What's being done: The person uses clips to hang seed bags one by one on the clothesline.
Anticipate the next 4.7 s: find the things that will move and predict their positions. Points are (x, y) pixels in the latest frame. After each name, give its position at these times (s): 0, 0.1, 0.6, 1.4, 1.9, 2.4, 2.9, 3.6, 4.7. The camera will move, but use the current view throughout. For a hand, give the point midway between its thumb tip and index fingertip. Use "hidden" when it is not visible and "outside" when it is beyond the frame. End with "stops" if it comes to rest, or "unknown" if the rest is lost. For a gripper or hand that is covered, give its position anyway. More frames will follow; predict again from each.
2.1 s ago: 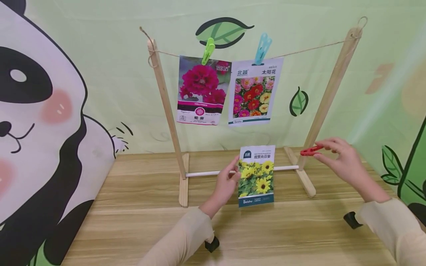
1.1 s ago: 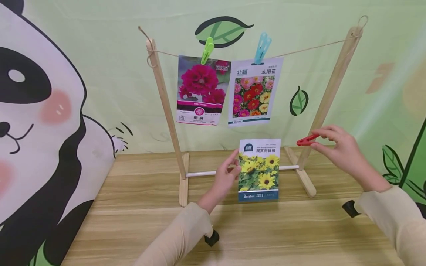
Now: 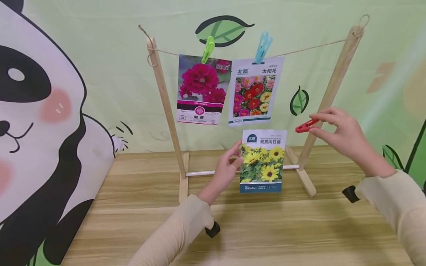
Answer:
yellow sunflower seed packet: (262, 161) (263, 160) (265, 156) (268, 152) (272, 150) (276, 146) (279, 140) (283, 133) (287, 122)
red plastic clothespin: (307, 126) (307, 125) (310, 118) (313, 109) (316, 106) (314, 104) (311, 100) (311, 92) (312, 71)
left hand: (238, 147) (238, 146) (240, 142) (242, 138) (245, 136) (248, 133) (250, 127) (254, 121) (259, 113)
right hand: (300, 125) (300, 123) (302, 116) (302, 109) (301, 106) (300, 103) (298, 100) (297, 94) (298, 73)

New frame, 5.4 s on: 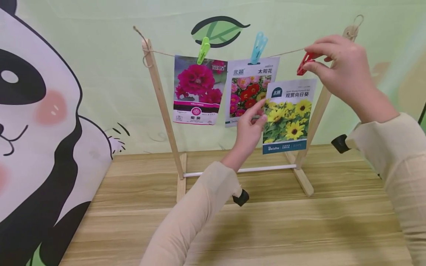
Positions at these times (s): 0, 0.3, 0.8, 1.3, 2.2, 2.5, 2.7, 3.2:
yellow sunflower seed packet: (288, 117) (289, 113) (288, 110) (289, 106) (290, 101) (290, 98) (290, 97) (296, 95)
red plastic clothespin: (306, 63) (306, 59) (307, 54) (307, 47) (314, 41) (316, 39) stops
left hand: (260, 109) (260, 106) (259, 103) (259, 99) (260, 94) (261, 93) (261, 92) (267, 90)
right hand: (294, 63) (295, 60) (296, 53) (298, 45) (303, 38) (306, 36) (307, 35) (307, 32)

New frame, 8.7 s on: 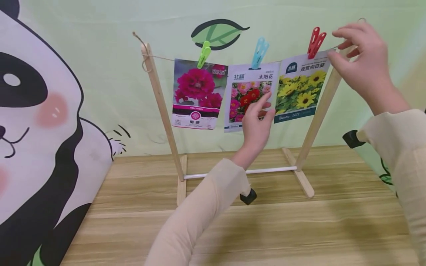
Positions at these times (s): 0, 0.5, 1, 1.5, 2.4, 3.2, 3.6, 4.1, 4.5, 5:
left hand: (266, 103) (260, 107) (254, 111) (247, 117) (240, 123) (234, 130) (231, 134) (227, 139) (223, 142) (221, 149)
right hand: (319, 48) (322, 64) (313, 82) (308, 95) (305, 105) (305, 115) (305, 119) (306, 124) (306, 130) (307, 135)

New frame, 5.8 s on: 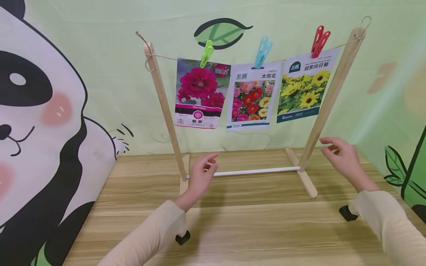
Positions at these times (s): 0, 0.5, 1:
left hand: (215, 157) (209, 162) (204, 166)

